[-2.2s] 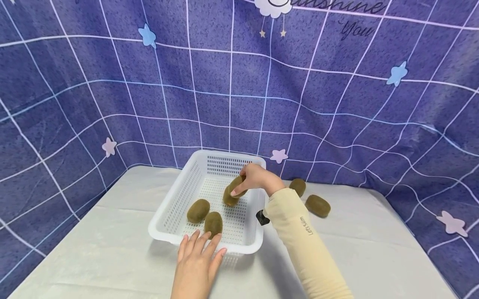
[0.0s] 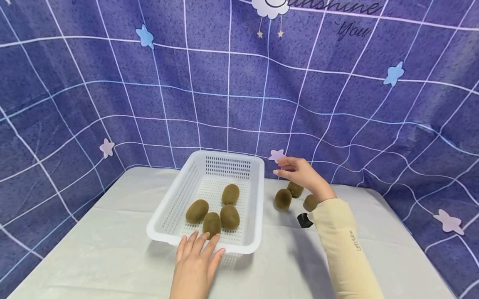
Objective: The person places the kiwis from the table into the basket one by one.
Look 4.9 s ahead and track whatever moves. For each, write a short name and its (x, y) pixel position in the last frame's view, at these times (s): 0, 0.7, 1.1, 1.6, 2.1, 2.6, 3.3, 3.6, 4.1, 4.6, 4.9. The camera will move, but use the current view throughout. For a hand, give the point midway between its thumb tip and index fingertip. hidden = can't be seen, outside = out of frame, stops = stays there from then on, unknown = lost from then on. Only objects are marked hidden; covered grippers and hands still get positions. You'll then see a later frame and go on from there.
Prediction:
brown kiwi: (282, 200) (282, 200) (281, 199) (282, 200) (283, 200) (284, 198) (281, 188) (281, 183) (274, 172) (254, 160) (241, 155)
right hand: (272, 167) (277, 188) (275, 193) (276, 199) (276, 199) (277, 197) (274, 187) (274, 182) (268, 172) (249, 160) (236, 154)

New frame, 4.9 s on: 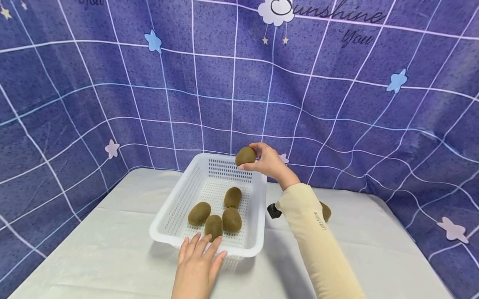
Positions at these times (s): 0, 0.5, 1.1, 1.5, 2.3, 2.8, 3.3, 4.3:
brown kiwi: (245, 158) (222, 169) (215, 187) (205, 199) stops
right hand: (239, 157) (216, 170) (210, 185) (213, 180) (238, 161) (270, 160) (292, 172) (293, 191)

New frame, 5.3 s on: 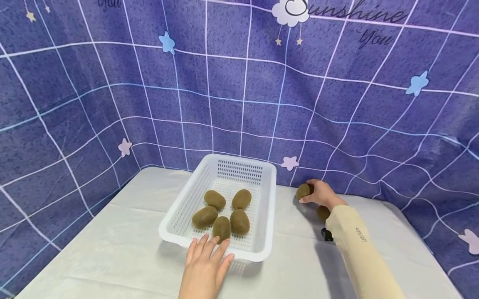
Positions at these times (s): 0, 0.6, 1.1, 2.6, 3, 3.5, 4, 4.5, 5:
brown kiwi: (304, 192) (303, 184) (301, 174) (242, 155) (236, 165) (229, 175) (229, 191) stops
right hand: (299, 192) (297, 184) (295, 174) (237, 153) (230, 164) (223, 175) (223, 175) (223, 168) (237, 163)

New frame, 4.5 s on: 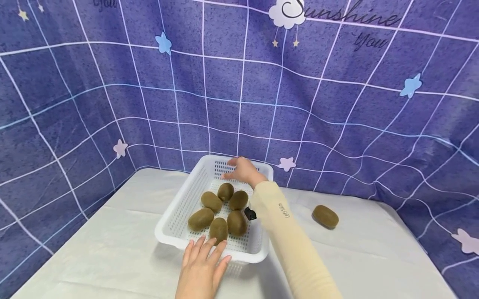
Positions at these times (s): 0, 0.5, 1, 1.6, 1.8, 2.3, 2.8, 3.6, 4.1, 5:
brown kiwi: (325, 217) (325, 217) (325, 217) (325, 217) (325, 217) (325, 217) (327, 217) (326, 217) (321, 207) (292, 177)
right hand: (220, 169) (234, 164) (264, 169) (303, 188) (312, 195) (322, 213) (323, 215) (320, 217) (315, 207) (286, 177)

